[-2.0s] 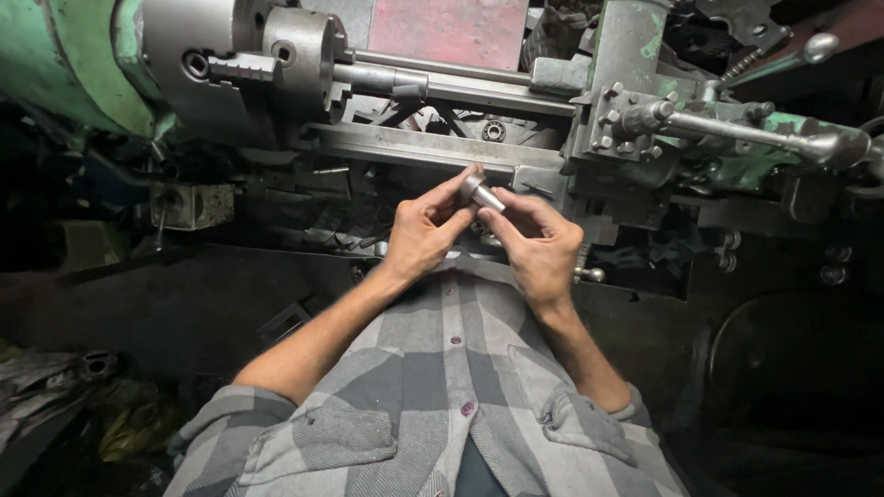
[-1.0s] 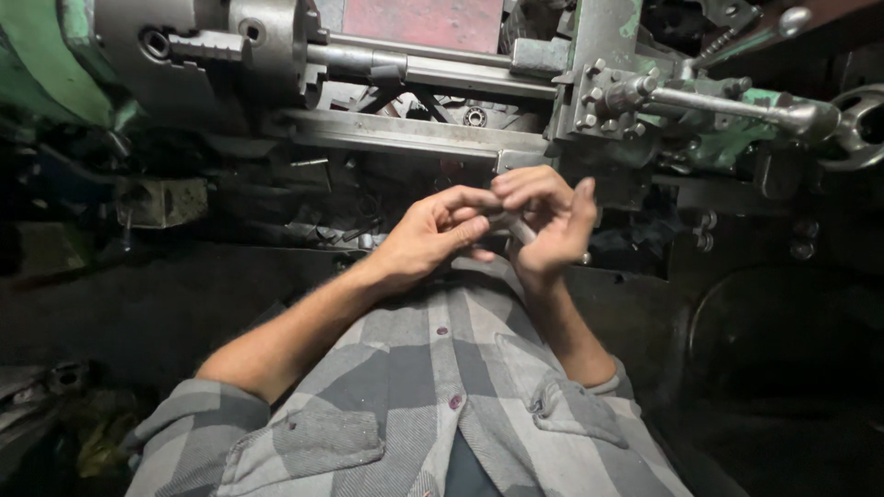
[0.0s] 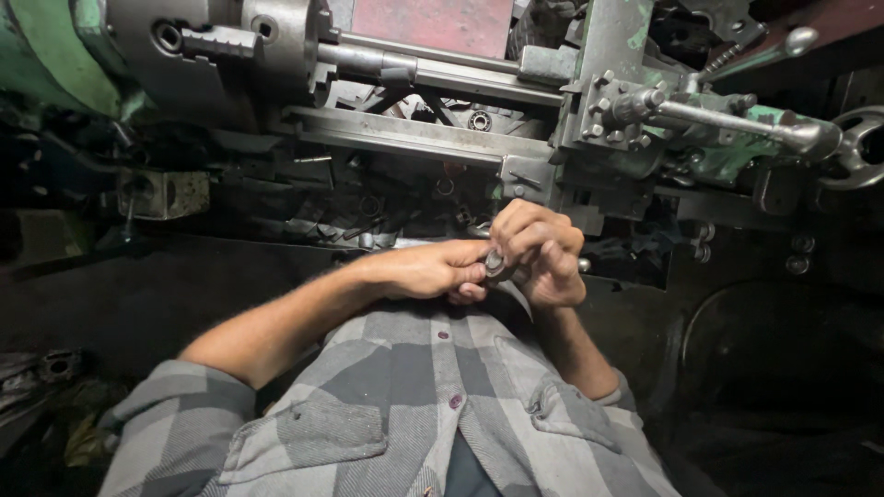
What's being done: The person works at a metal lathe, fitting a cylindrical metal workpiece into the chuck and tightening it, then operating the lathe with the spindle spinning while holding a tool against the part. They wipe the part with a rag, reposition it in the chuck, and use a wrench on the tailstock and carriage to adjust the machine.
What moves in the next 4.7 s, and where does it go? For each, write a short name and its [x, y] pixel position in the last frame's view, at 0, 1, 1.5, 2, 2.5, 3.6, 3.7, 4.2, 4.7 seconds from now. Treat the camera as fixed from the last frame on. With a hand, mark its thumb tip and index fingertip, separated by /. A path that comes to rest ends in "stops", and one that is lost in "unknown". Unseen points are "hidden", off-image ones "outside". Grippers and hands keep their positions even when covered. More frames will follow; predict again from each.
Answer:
ring-ended metal rod with cylindrical steel pin: [496, 262] [495, 257] [512, 238] [501, 262] [498, 253] [491, 255] [490, 261] [478, 270] [518, 207]
left hand: [490, 274]/[487, 280] [488, 273]/[490, 275] [502, 244]/[507, 233] [495, 268]/[490, 291] [497, 263]/[487, 275] [484, 271]/[496, 259] [481, 274]/[495, 263] [461, 286]/[482, 278] [499, 214]/[505, 198]
right hand: [550, 251]/[508, 258] [531, 234]/[511, 251] [547, 244]/[525, 237] [535, 249]/[504, 251] [537, 223]/[513, 239] [506, 265]/[499, 255] [503, 269]/[497, 258] [493, 280]/[486, 267] [549, 180]/[535, 192]

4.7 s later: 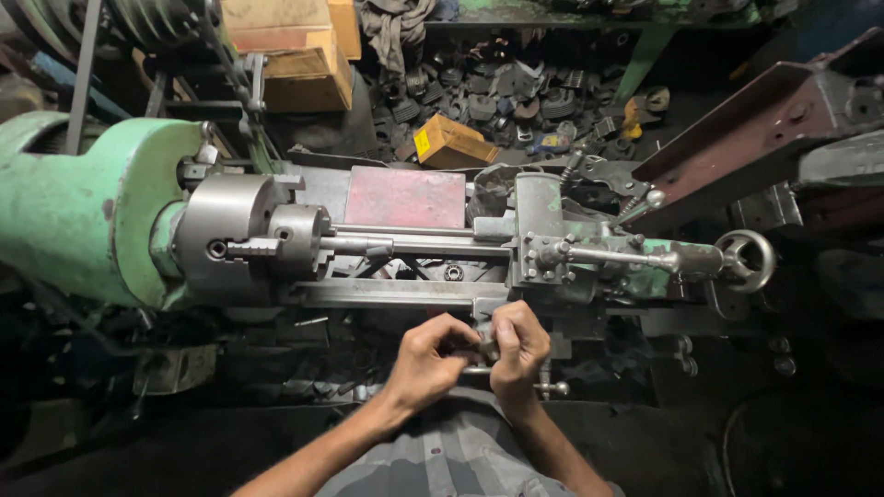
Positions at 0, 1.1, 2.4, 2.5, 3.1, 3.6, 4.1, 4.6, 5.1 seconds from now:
ring-ended metal rod with cylindrical steel pin: [486, 345] [470, 319] [466, 324] [469, 327] [489, 353] [490, 378] [469, 343] [453, 373] [443, 383]
left hand: [472, 353]/[475, 338] [459, 332]/[455, 333] [450, 328]/[460, 340] [456, 335]/[472, 346] [478, 358]/[485, 377] [485, 390]/[477, 408] [457, 352]/[459, 387] [421, 355]/[451, 339] [436, 383]/[465, 364]
right hand: [505, 320]/[496, 331] [456, 334]/[460, 309] [482, 324]/[478, 330] [497, 323]/[491, 328] [508, 357]/[498, 348] [514, 379]/[508, 384] [502, 350]/[458, 327] [473, 392]/[449, 378] [455, 403]/[436, 389]

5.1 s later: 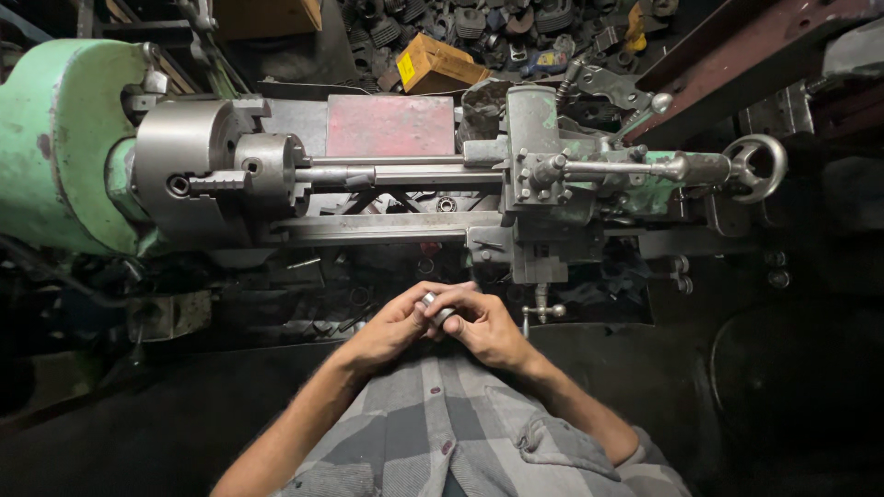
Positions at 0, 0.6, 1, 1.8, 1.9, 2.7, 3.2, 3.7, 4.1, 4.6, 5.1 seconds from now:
ring-ended metal rod with cylindrical steel pin: [438, 309] [482, 279] [490, 259] [462, 247] [465, 247] [450, 246] [470, 226] [636, 162] [657, 169] [619, 140] [617, 137]
left hand: [430, 308]/[460, 290] [471, 276]/[486, 259] [489, 259]/[503, 247] [461, 256]/[465, 237] [463, 247]/[469, 234] [448, 246]/[452, 232] [470, 231]/[484, 204] [634, 188]/[661, 134] [608, 46]/[637, 130] [648, 71]/[640, 180] [652, 75]/[638, 180]
right hand: [450, 327]/[431, 316] [496, 293]/[497, 255] [489, 266]/[496, 225] [444, 261]/[454, 221] [453, 251]/[459, 217] [438, 248]/[445, 225] [478, 254]/[471, 253] [621, 191]/[625, 196] [637, 195]/[635, 200] [612, 174]/[610, 182] [609, 178]/[609, 175]

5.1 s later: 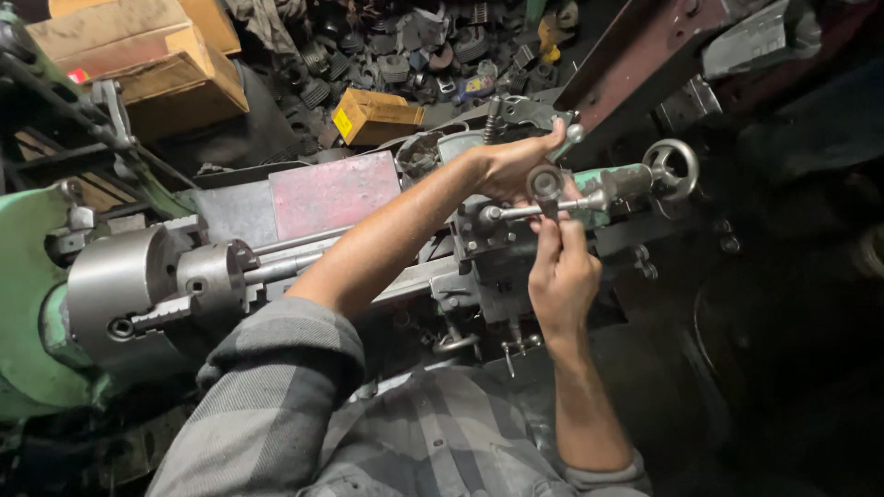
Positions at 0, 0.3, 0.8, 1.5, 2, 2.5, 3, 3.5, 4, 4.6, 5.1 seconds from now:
ring-ended metal rod with cylindrical steel pin: [546, 184] [537, 182] [554, 181] [612, 250] [601, 210] [567, 197] [568, 192] [548, 179] [541, 179] [532, 183] [527, 184]
right hand: [548, 223]/[548, 218] [542, 215]/[540, 208] [555, 220]/[552, 218] [591, 256]/[575, 259] [586, 241]/[563, 256] [570, 237]/[553, 256] [572, 234]/[550, 264] [561, 223]/[545, 258] [554, 220]/[540, 253] [550, 220]/[535, 246] [542, 218]/[529, 234]

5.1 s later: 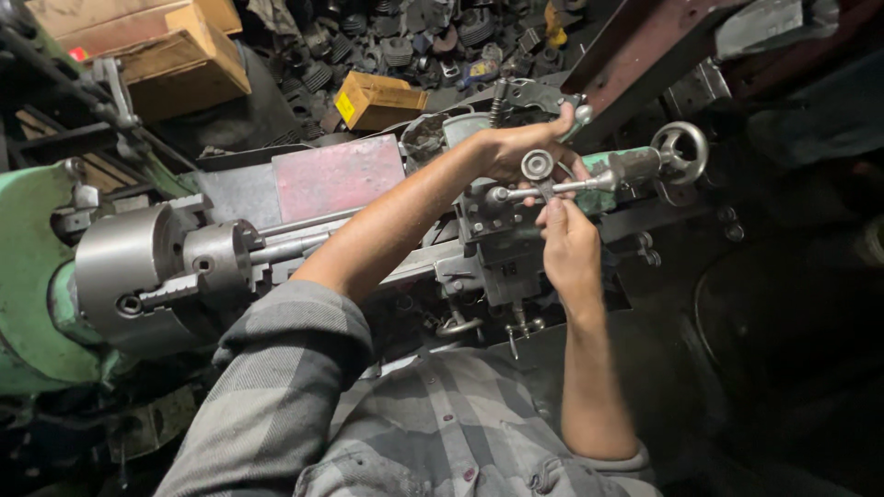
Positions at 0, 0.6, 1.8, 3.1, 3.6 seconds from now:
ring-ended metal rod with cylindrical steel pin: [537, 166] [611, 151] [545, 173] [573, 171] [547, 170]
right hand: [552, 199]/[538, 216] [607, 201]/[579, 225] [562, 210]/[546, 238] [557, 210]/[577, 167] [540, 209]/[556, 161]

